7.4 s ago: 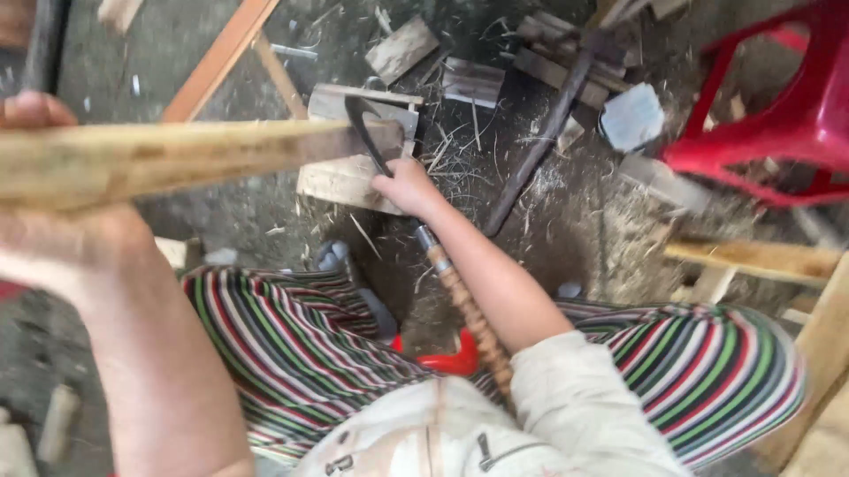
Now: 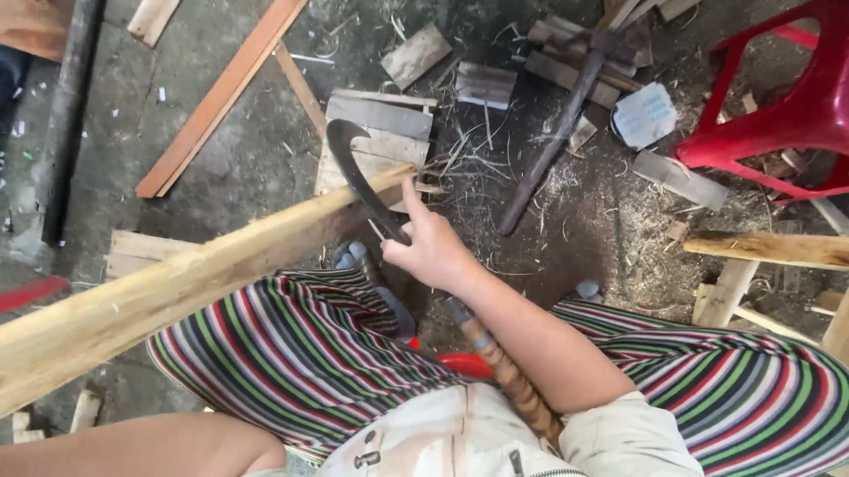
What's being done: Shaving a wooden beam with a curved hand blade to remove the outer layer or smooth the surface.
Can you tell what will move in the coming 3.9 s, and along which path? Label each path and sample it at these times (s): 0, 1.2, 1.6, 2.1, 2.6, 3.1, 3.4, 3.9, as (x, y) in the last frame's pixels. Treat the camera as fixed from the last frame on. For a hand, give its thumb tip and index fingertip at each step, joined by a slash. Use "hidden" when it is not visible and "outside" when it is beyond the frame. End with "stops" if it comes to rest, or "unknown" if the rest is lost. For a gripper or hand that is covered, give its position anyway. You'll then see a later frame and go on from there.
long pale wooden beam: hidden hidden (161, 229) (135, 233) (108, 256) (114, 272) (119, 264) (100, 302)
curved blade with wooden handle: (454, 307) (496, 263) (455, 291) (401, 334) (388, 327) (403, 311) (402, 313) (395, 315)
right hand: (389, 249)/(411, 183) (453, 205)/(477, 164) (402, 234)/(392, 214) (337, 269)/(317, 246) (312, 270)/(304, 264) (338, 251)/(331, 242) (335, 255)/(324, 248) (302, 253)/(320, 182)

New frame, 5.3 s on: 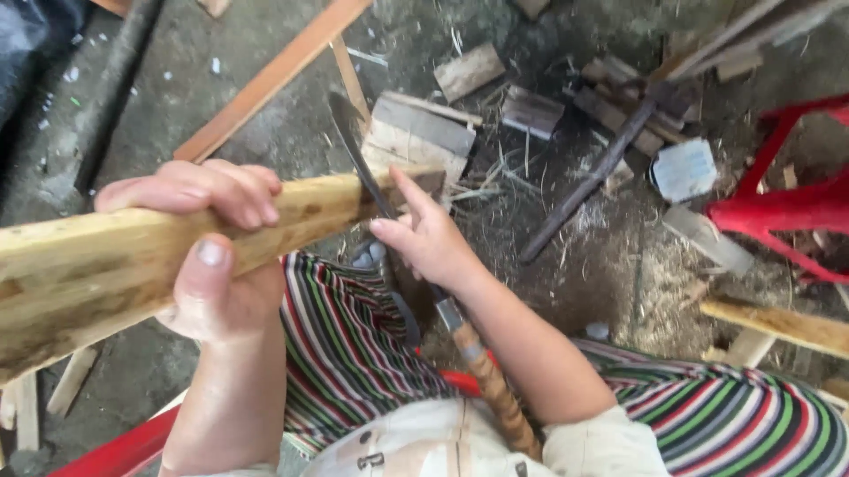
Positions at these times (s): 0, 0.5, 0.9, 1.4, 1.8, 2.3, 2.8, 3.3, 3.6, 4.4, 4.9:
long pale wooden beam: (245, 241) (192, 252) (168, 268) (232, 233) (237, 243) (234, 247) (237, 256) (231, 255) (230, 252) (245, 219) (238, 226)
curved blade with wooden handle: (446, 309) (447, 313) (458, 312) (488, 296) (445, 316) (446, 310) (475, 286) (453, 295) (473, 286) (450, 286) (449, 292)
left hand: (215, 233)/(182, 191) (229, 249)/(190, 208) (254, 259)/(236, 222) (197, 215)/(165, 183) (211, 239)/(173, 205) (213, 250)/(177, 210) (223, 267)/(194, 228) (220, 269)/(195, 232) (192, 243)/(162, 214) (136, 216)/(106, 194) (153, 220)/(124, 194)
right hand: (377, 220)/(399, 163) (379, 230)/(379, 169) (392, 230)/(392, 174) (449, 202)/(451, 175) (373, 231)/(395, 171) (379, 227)/(394, 172) (420, 209)/(430, 160) (391, 213)/(404, 167) (419, 206)/(427, 169) (408, 230)/(419, 180) (397, 229)/(413, 175)

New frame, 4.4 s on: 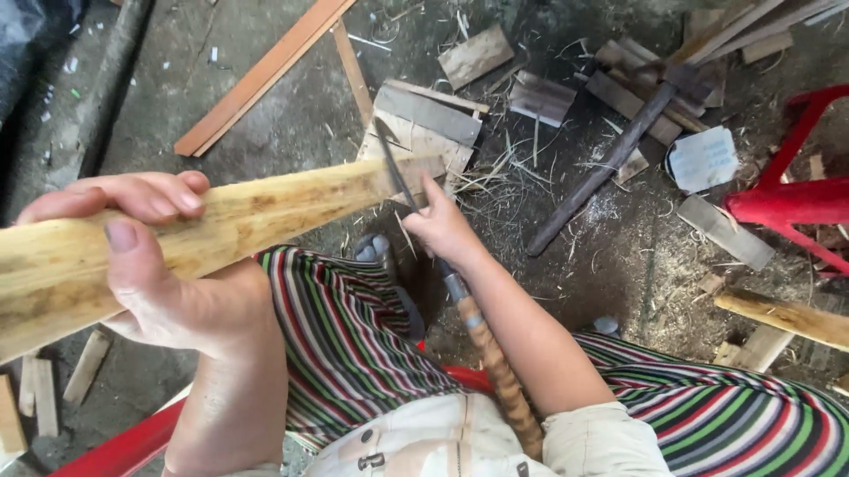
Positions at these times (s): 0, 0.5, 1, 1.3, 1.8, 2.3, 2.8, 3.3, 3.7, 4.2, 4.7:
long pale wooden beam: (232, 223) (224, 231) (231, 249) (222, 253) (218, 256) (284, 220) (285, 213) (322, 227) (261, 210) (232, 208) (236, 197)
curved blade with wooden handle: (454, 284) (452, 290) (456, 291) (474, 291) (457, 318) (460, 317) (497, 273) (468, 304) (475, 299) (513, 288) (455, 333)
left hand: (116, 223)/(83, 201) (134, 226)/(102, 200) (180, 250)/(148, 214) (192, 257)/(169, 216) (195, 269)/(174, 233) (201, 281)/(189, 250) (206, 277)/(194, 250) (197, 315)/(232, 314) (255, 238)/(159, 140) (271, 193)/(138, 136) (169, 153)/(49, 150)
right hand: (410, 227)/(422, 175) (399, 226)/(414, 170) (394, 215)/(400, 157) (418, 216)/(432, 159) (390, 243)/(395, 173) (392, 240)/(395, 174) (451, 209)/(462, 156) (412, 226)/(424, 167) (420, 224)/(420, 175) (474, 222)/(482, 179) (398, 262)/(379, 248)

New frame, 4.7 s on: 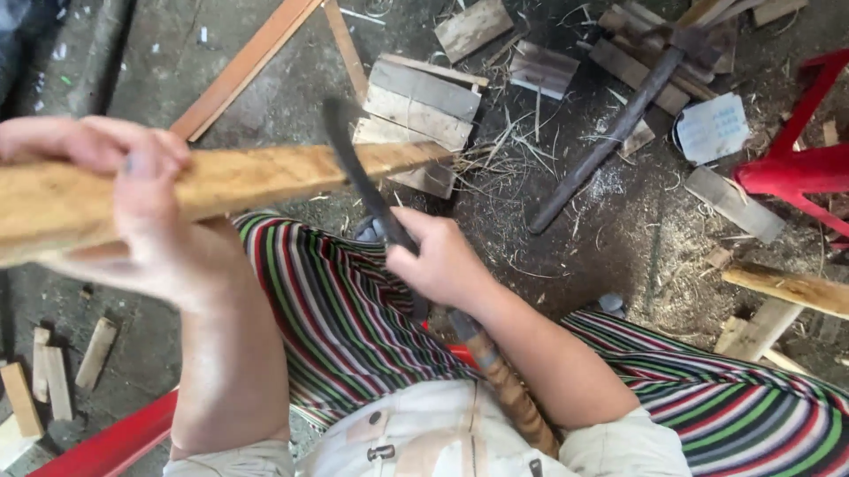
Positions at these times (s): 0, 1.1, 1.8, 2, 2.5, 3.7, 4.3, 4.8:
long pale wooden beam: (225, 182) (235, 182) (243, 198) (239, 194) (242, 191) (153, 194) (165, 178) (222, 184)
curved blade with wooden handle: (460, 322) (461, 308) (458, 307) (462, 301) (465, 300) (469, 291) (474, 297) (455, 293)
left hand: (152, 134)/(15, 131) (160, 143)/(39, 135) (195, 163)/(41, 141) (184, 165)/(33, 138) (203, 167)/(44, 137) (252, 169)/(120, 123) (191, 123)/(36, 111) (137, 141)/outside
right hand: (400, 249)/(380, 235) (408, 245)/(401, 236) (396, 231)/(404, 167) (400, 228)/(401, 168) (403, 228)/(400, 167) (420, 224)/(414, 173) (422, 205)/(408, 199) (408, 186)/(412, 199)

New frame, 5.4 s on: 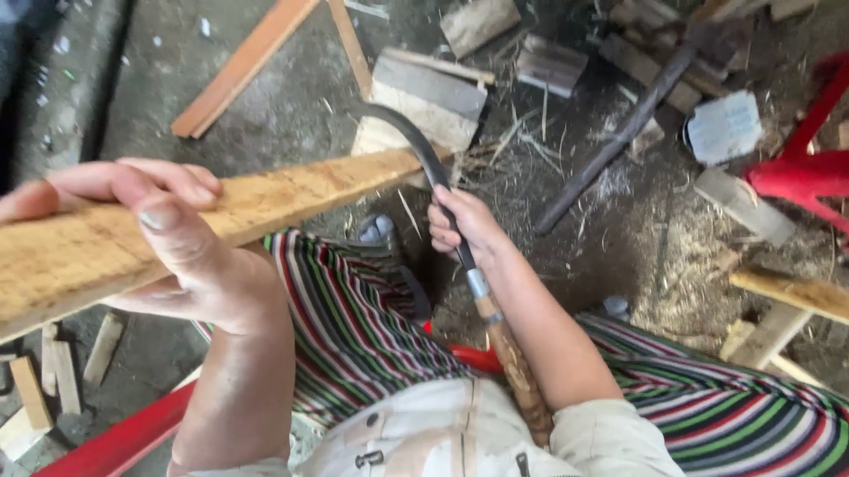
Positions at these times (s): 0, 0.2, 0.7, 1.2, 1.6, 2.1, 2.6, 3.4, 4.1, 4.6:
long pale wooden beam: (232, 212) (244, 201) (238, 211) (240, 214) (233, 209) (235, 218) (248, 213) (268, 201) (260, 211) (264, 202)
curved blade with wooden handle: (475, 281) (463, 298) (466, 291) (460, 316) (462, 303) (476, 276) (478, 264) (481, 266) (485, 268) (471, 277)
left hand: (144, 199)/(40, 183) (140, 183)/(30, 178) (145, 191)/(60, 186) (165, 226)/(65, 183) (152, 261)/(28, 202) (126, 242)/(63, 189) (126, 234)/(37, 190) (129, 221)/(119, 207) (120, 264)/(97, 222) (123, 245)/(110, 211)
right hand: (436, 191)/(437, 204) (413, 191)/(418, 206) (419, 198)/(424, 210) (399, 207)/(405, 222) (407, 203)/(411, 219) (439, 186)/(439, 202) (443, 178)/(442, 193) (451, 182)/(452, 192) (451, 188)/(454, 197) (434, 187)/(431, 198)

